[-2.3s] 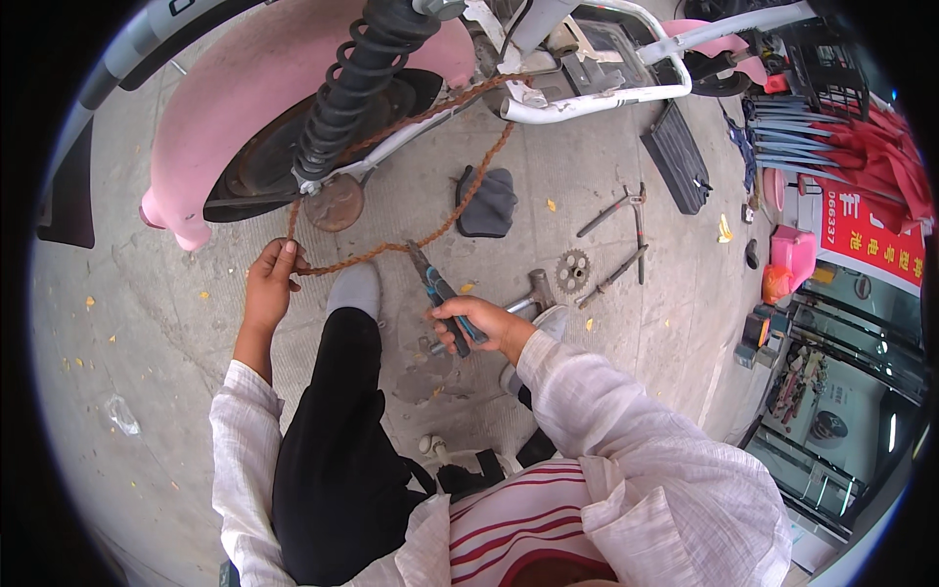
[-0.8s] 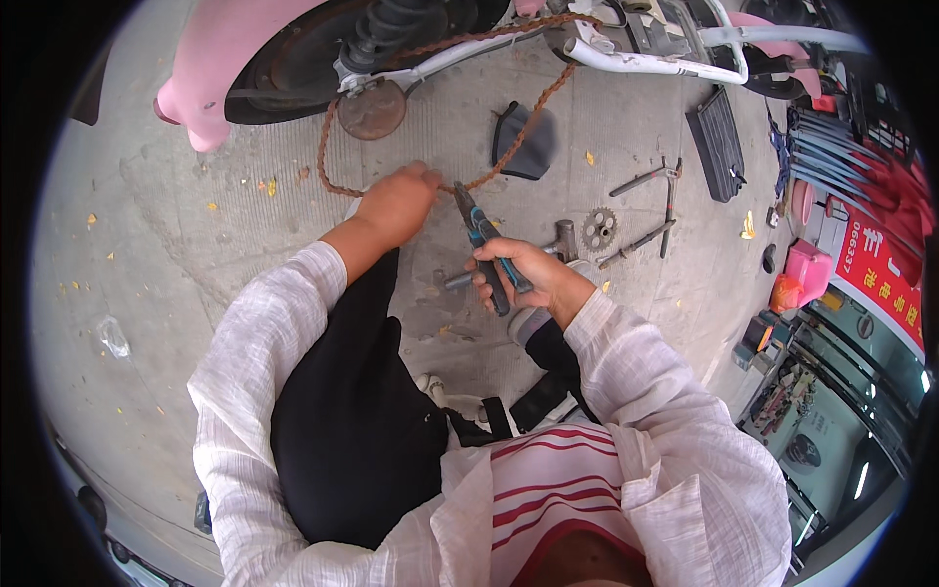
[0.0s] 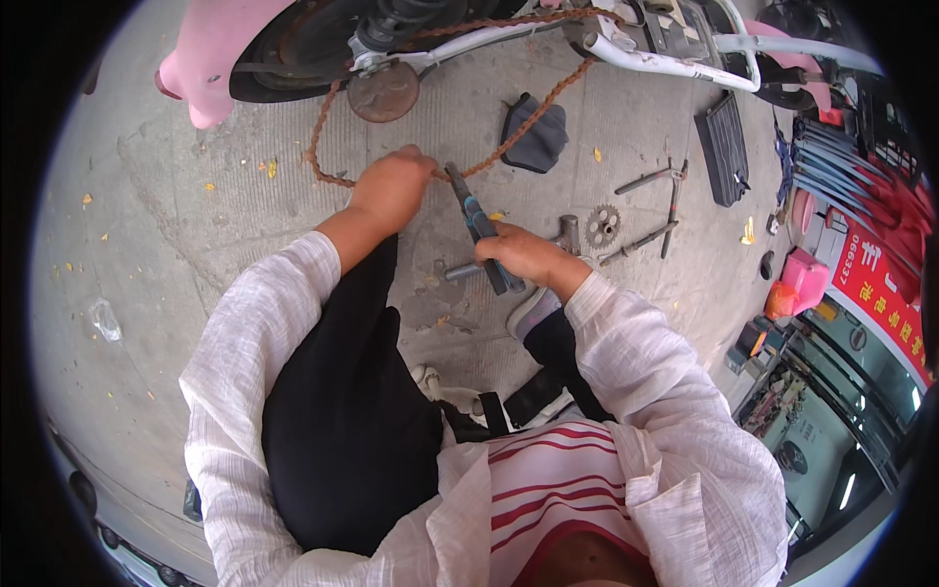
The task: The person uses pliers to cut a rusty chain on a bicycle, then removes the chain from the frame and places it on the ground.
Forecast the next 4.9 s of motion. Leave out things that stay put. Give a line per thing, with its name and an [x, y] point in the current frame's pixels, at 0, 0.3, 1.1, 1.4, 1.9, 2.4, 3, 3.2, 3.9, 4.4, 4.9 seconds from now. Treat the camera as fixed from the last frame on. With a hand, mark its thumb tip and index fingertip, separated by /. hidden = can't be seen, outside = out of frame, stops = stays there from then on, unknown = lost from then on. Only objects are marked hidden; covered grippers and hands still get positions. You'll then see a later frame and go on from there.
blue and grey pliers: [478, 222] [479, 220] [470, 216] [474, 215] [477, 213] [465, 215] [469, 205] [469, 204] [463, 201] [463, 206] [479, 241]
rusty bicycle chain: [499, 153] [498, 152] [496, 151] [499, 150] [499, 150] [495, 145] [488, 146] [485, 145] [476, 144] [469, 146] [454, 152]
right hand: [479, 251]/[477, 254] [485, 245]/[486, 257] [481, 240]/[475, 252] [484, 233]/[477, 245] [480, 218]/[471, 231] [445, 231]/[454, 242] [457, 223]/[485, 218] [462, 223]/[486, 214] [454, 217]/[480, 212] [464, 226]/[480, 212] [472, 259]/[473, 261]

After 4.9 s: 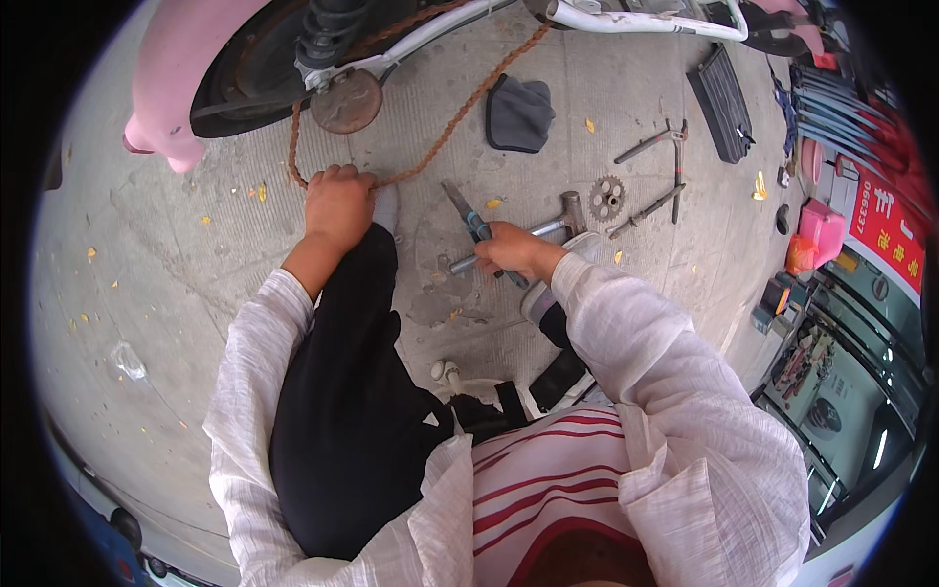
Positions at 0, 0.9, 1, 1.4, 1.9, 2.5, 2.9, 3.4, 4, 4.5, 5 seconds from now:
blue and grey pliers: [480, 230] [474, 243] [488, 249] [745, 369] [772, 359] [774, 289] [760, 294] [749, 293] stops
rusty bicycle chain: [439, 145] [443, 155] [442, 156] [436, 143] [420, 135] [419, 136] [412, 138] [413, 140] [421, 139] stops
left hand: [369, 193]/[370, 186] [374, 205]/[371, 198] [374, 207]/[372, 198] [362, 233]/[367, 191] [340, 243]/[335, 182] [356, 229]/[341, 187] [355, 225]/[338, 184] [358, 226]/[340, 182] stops
right hand: [475, 250]/[477, 251] [472, 264]/[467, 263] [488, 274]/[479, 269] [733, 395]/[713, 356] [777, 356]/[772, 350] [791, 279]/[787, 273] [796, 280]/[789, 278] [788, 275]/[783, 273] [780, 271]/[774, 271] stops

